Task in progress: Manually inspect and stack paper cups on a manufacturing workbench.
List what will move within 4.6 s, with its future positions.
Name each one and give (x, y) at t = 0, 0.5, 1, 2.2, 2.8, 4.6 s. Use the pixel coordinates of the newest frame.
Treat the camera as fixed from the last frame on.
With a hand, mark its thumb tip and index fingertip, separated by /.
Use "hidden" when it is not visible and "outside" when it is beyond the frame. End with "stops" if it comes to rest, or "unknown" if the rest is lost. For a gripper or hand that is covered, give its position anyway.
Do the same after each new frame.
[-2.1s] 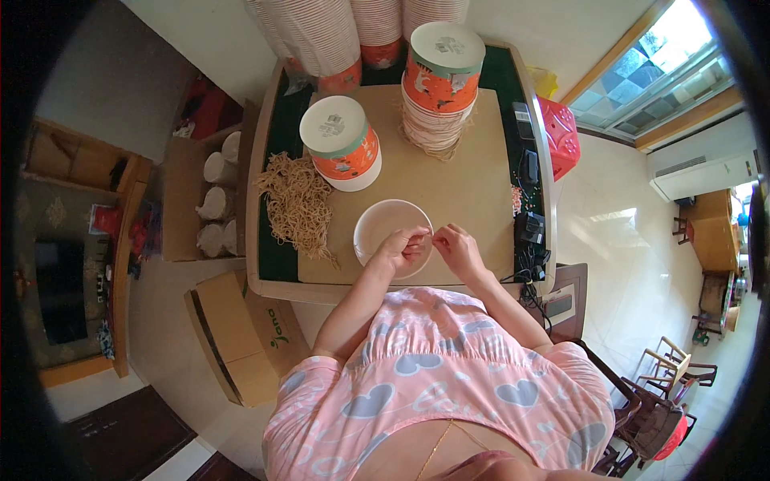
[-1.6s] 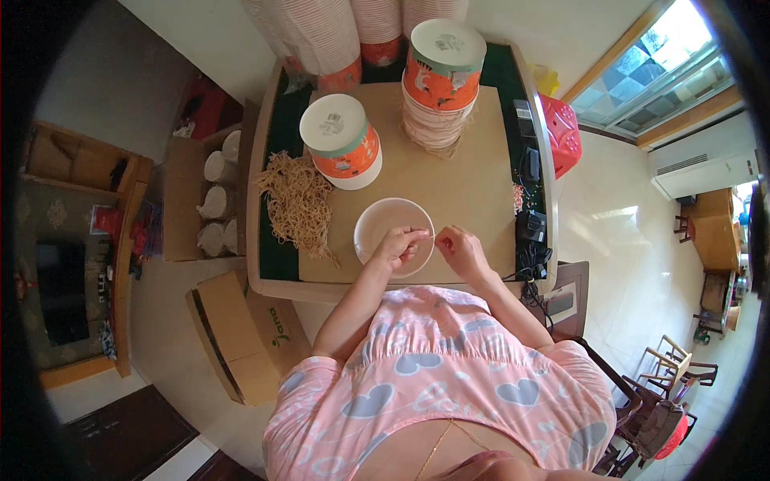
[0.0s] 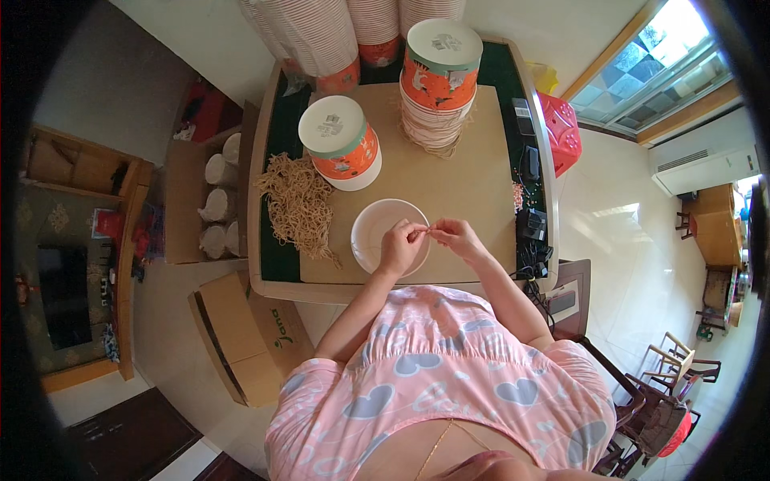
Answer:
left hand: (424, 232)/(423, 229) (423, 233)/(421, 232) (410, 234)/(410, 237) (415, 237)/(412, 235) (410, 233)/(412, 238) (432, 238)/(436, 244)
right hand: (432, 231)/(429, 234) (429, 234)/(429, 229) (425, 235)/(425, 229) (427, 233)/(429, 232) (426, 237)/(427, 235) (443, 232)/(444, 226)

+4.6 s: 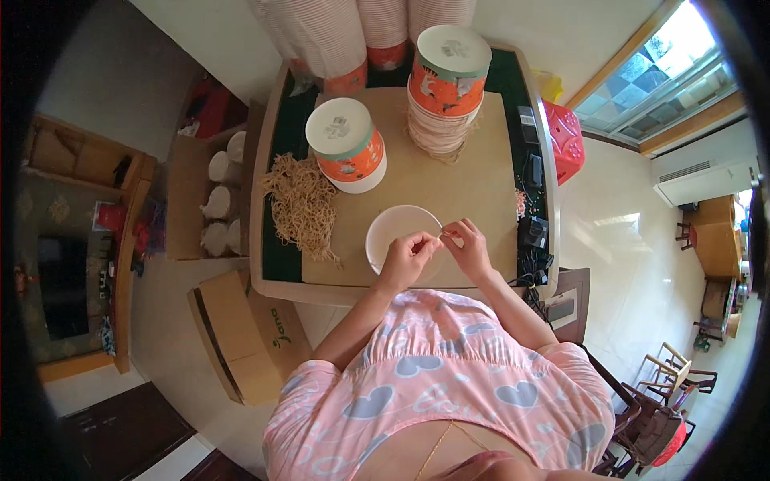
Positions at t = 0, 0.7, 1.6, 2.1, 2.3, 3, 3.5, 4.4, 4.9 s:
orange printed paper cup: (401, 238) (370, 252) (377, 237) (424, 233) (424, 234) (424, 257) (457, 58) (452, 69) (448, 71)
piece of tan twine: (439, 238) (395, 225) (407, 218) (442, 219) (423, 211) hidden hidden hidden hidden
left hand: (435, 242)/(438, 249) (388, 222)/(392, 228) (400, 222)/(403, 228) (434, 223)/(437, 221) (417, 213)/(418, 205) (394, 239)/(398, 250) (405, 78)/(393, 30) (357, 157)/(352, 150) (340, 142)/(336, 138)
right hand: (445, 237)/(447, 231) (437, 268)/(426, 248) (483, 216)/(501, 202) (455, 215)/(448, 191) (437, 226)/(429, 214) (451, 232)/(448, 235) (525, 79)/(519, 57) (485, 76)/(468, 61) (682, 272)/(685, 284)

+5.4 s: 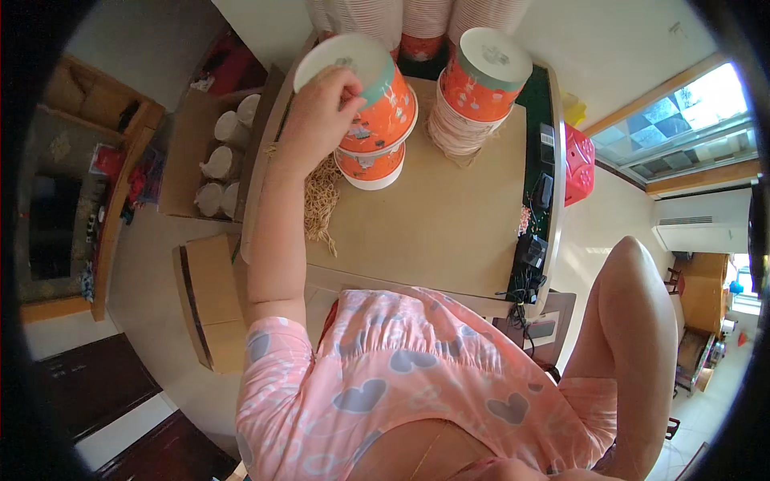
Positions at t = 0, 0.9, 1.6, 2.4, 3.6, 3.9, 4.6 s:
orange printed paper cup: (362, 94) (415, 243) (419, 221) (416, 197) stops
orange printed paper cup: hidden (419, 234) (422, 214) (455, 185) (494, 212) stops
piece of tan twine: hidden hidden hidden hidden (382, 227) (407, 276) (427, 262)
left hand: (359, 101)/(351, 91) (373, 219)/(386, 218) (373, 172)/(377, 170) (333, 202)/(334, 201) (380, 210)/(378, 210) (404, 256)/(398, 255) (419, 264)/(419, 262)
right hand: (609, 293)/(610, 283) (441, 209)/(449, 201) (454, 194)/(458, 192) (505, 180)/(509, 180) (429, 231)/(405, 233) (431, 233)/(420, 240) (437, 259)/(436, 252)

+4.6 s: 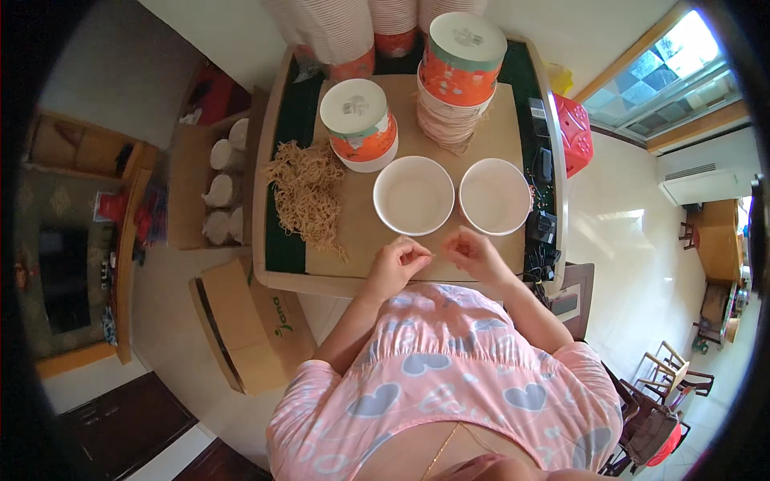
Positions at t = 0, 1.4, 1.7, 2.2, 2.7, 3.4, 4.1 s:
piece of tan twine: (437, 256) (431, 250) (440, 246) (464, 240) (453, 250) (440, 241) (441, 235)
left hand: (429, 259)/(428, 257) (426, 253)/(423, 254) (406, 269)/(404, 269) (397, 282)/(395, 280) (374, 290)/(374, 288) (446, 231)/(453, 209) (437, 214)/(435, 221)
right hand: (446, 251)/(444, 245) (435, 254)/(428, 249) (482, 219)/(472, 225) (556, 183)/(550, 168) (541, 186)/(541, 173) (459, 230)/(454, 196) (454, 224)/(455, 216)

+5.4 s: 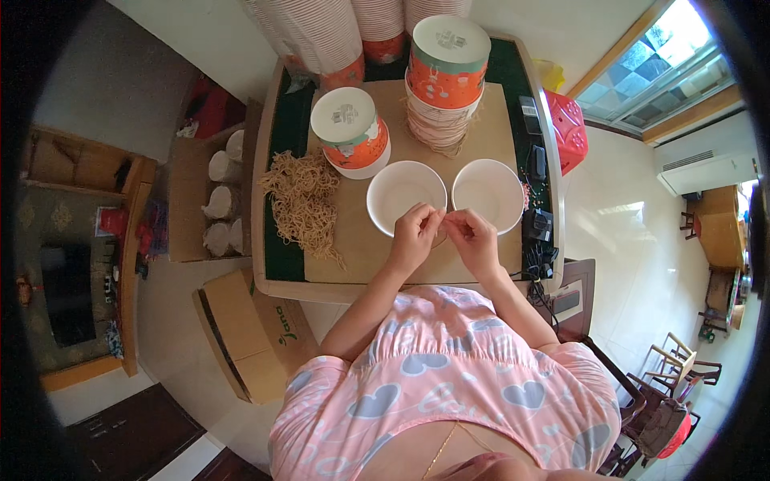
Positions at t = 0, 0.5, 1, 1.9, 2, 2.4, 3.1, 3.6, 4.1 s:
orange printed paper cup: (405, 196) (392, 192) (398, 218) (400, 224) (398, 223) (378, 217) stops
piece of tan twine: (440, 237) (438, 237) (406, 221) (422, 217) (423, 219) (395, 229) (397, 229) stops
left hand: (441, 213)/(435, 223) (422, 212)/(423, 196) (386, 223)/(392, 208) (384, 219)/(388, 205) (398, 239)/(400, 222) (391, 235)/(395, 218) (400, 234)/(403, 221) stops
right hand: (448, 223)/(450, 220) (452, 223)/(454, 219) (415, 224)/(418, 217) (433, 215)/(433, 216) (432, 211)/(435, 210) (403, 230)/(409, 223) (408, 228)/(413, 223) stops

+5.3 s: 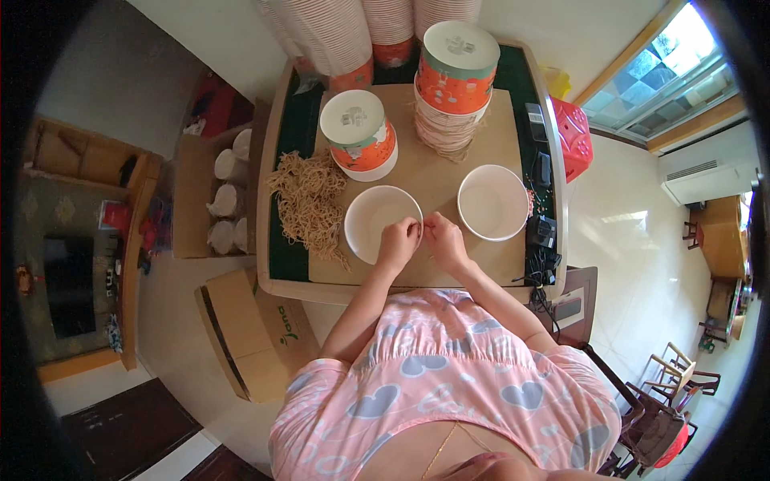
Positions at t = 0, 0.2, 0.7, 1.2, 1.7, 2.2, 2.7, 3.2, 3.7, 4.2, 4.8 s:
left hand: (415, 224)/(415, 223) (405, 219)/(409, 221) (402, 227)/(407, 229) (400, 226)/(407, 225) (429, 229)/(431, 233) (428, 231)/(425, 232) (429, 230)/(424, 231) (418, 233)/(417, 239) (414, 231)/(417, 233) (417, 231)/(417, 222) (411, 222)/(412, 227)
right hand: (427, 227)/(428, 221) (431, 229)/(433, 223) (420, 250)/(415, 244) (422, 225)/(421, 221) (434, 203)/(434, 202) (440, 216)/(432, 212) (436, 222)/(436, 219) (427, 219)/(429, 219) stops

